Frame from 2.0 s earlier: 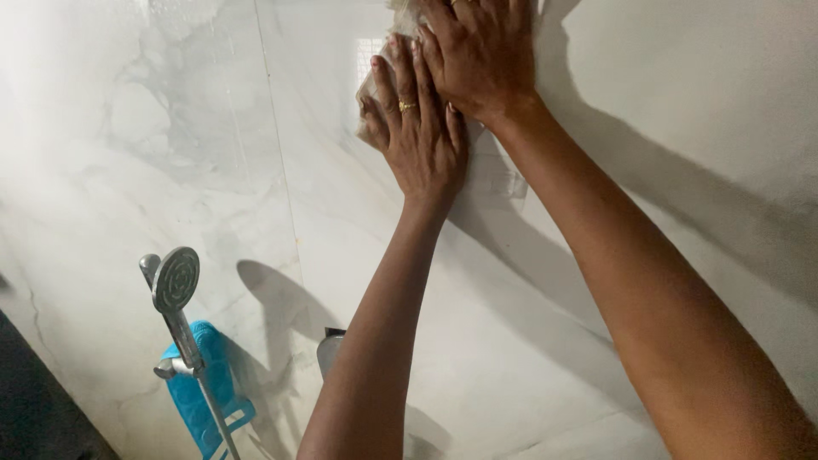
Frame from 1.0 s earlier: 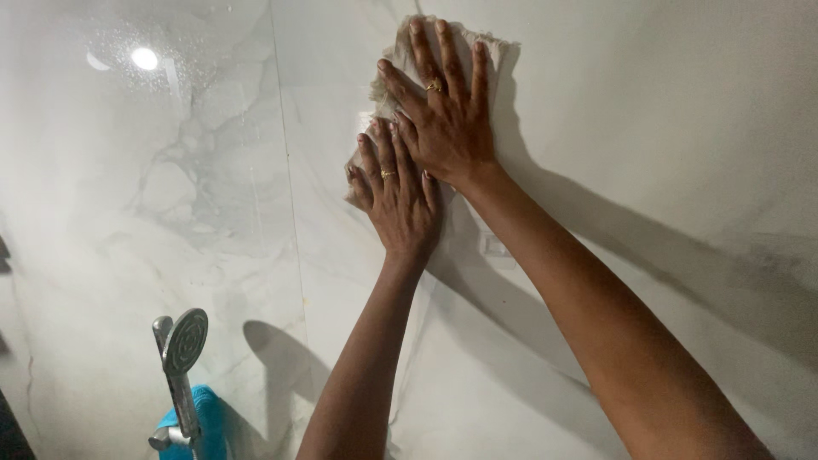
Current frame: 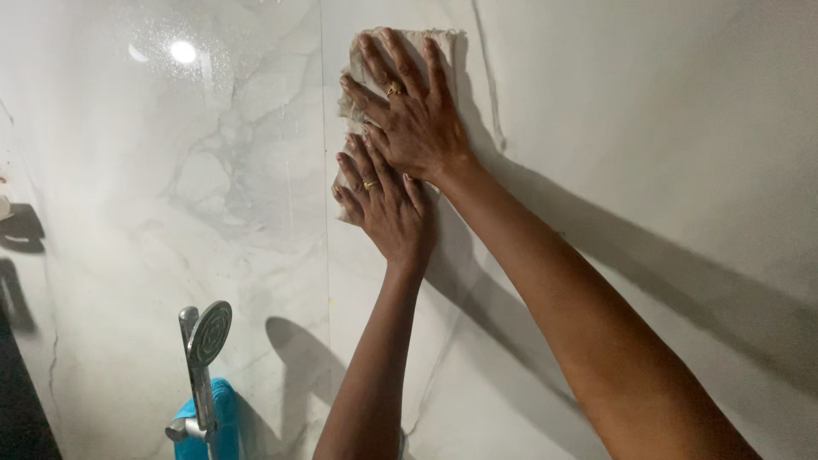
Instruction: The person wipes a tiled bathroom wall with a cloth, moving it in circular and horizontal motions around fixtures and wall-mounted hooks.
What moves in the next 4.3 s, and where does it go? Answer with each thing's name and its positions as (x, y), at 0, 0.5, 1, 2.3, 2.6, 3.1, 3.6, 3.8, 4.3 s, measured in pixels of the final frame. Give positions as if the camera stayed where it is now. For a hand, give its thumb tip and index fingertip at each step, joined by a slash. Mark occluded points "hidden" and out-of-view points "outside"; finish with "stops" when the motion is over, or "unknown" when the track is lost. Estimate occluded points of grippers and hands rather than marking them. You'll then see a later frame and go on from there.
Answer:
beige cleaning cloth: (396, 123) (369, 156) (366, 164) (346, 225) (343, 233) (349, 235) stops
left hand: (406, 173)/(365, 139) (385, 199)/(343, 172) (383, 216)/(341, 192) (364, 299)/(339, 275) (362, 262)/(325, 227) (375, 238)/(342, 205) (371, 230)/(341, 196) (374, 234)/(341, 196) (378, 240)/(346, 197)
right hand: (359, 129)/(344, 80) (332, 166)/(317, 119) (332, 179)/(331, 139) (313, 255)/(295, 198) (321, 219)/(301, 169) (351, 220)/(322, 193) (340, 219)/(321, 194) (345, 217)/(327, 196) (360, 216)/(338, 201)

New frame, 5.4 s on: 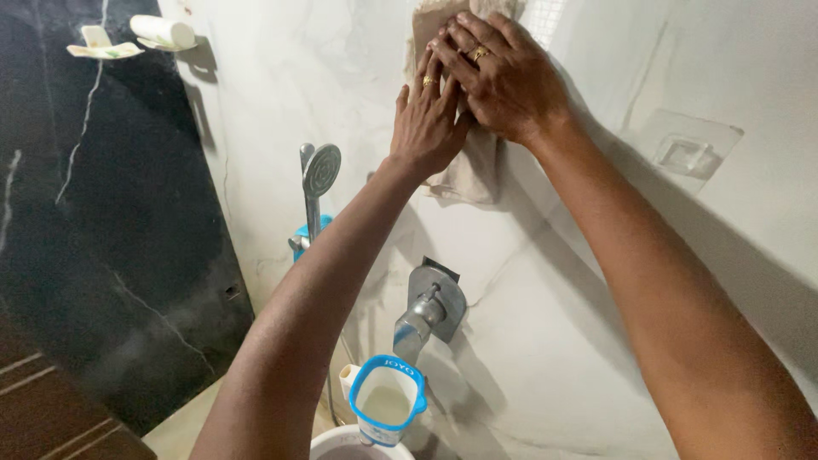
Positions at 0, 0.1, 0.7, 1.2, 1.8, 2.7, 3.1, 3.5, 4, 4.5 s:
beige cleaning cloth: (460, 96) (459, 97) (431, 90) (433, 77) (425, 73) (424, 81) (421, 83) stops
left hand: (470, 110)/(456, 53) (469, 105)/(456, 50) (450, 98)/(427, 47) (455, 93)/(446, 37) (446, 88)/(440, 32) (420, 83)/(415, 36) (420, 87)/(413, 41) (420, 87)/(416, 45) (419, 90)/(417, 49) (416, 93)/(413, 47)
right hand: (459, 70)/(444, 37) (455, 70)/(442, 36) (434, 60)/(415, 30) (444, 51)/(426, 15) (401, 60)/(416, 16) (418, 57)/(422, 27) (415, 62)/(417, 25) (415, 66)/(419, 32) stops

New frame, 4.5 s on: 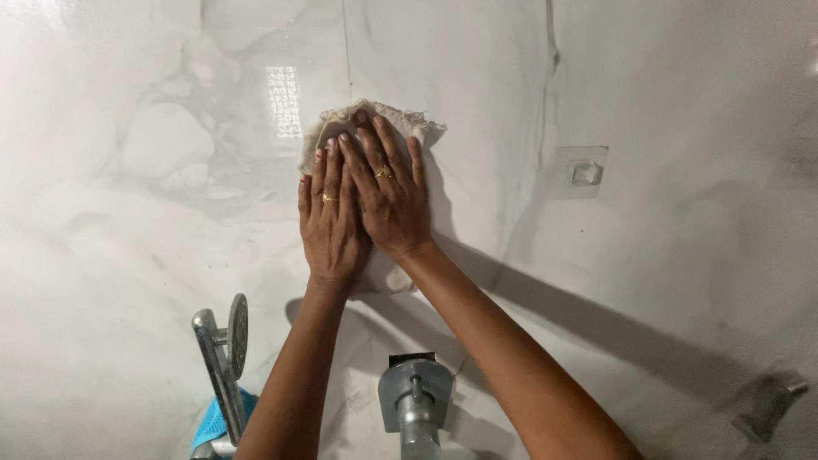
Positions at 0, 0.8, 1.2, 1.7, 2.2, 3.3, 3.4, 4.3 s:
beige cleaning cloth: (367, 192) (319, 74) (309, 52) (289, 36) (285, 32) (275, 125) (274, 125) (283, 138)
left hand: (360, 196)/(343, 152) (315, 79)/(267, 20) (353, 152)/(298, 109) (373, 210)/(341, 163) (350, 197)/(303, 141) (343, 268)/(312, 206) (341, 270)/(312, 212) (276, 127)/(260, 80)
right hand: (350, 173)/(345, 137) (286, 31)/outside (251, 71)/outside (230, 14)/outside (226, 16)/outside (229, 139)/(212, 71) (229, 141)/(215, 74) (277, 114)/(280, 76)

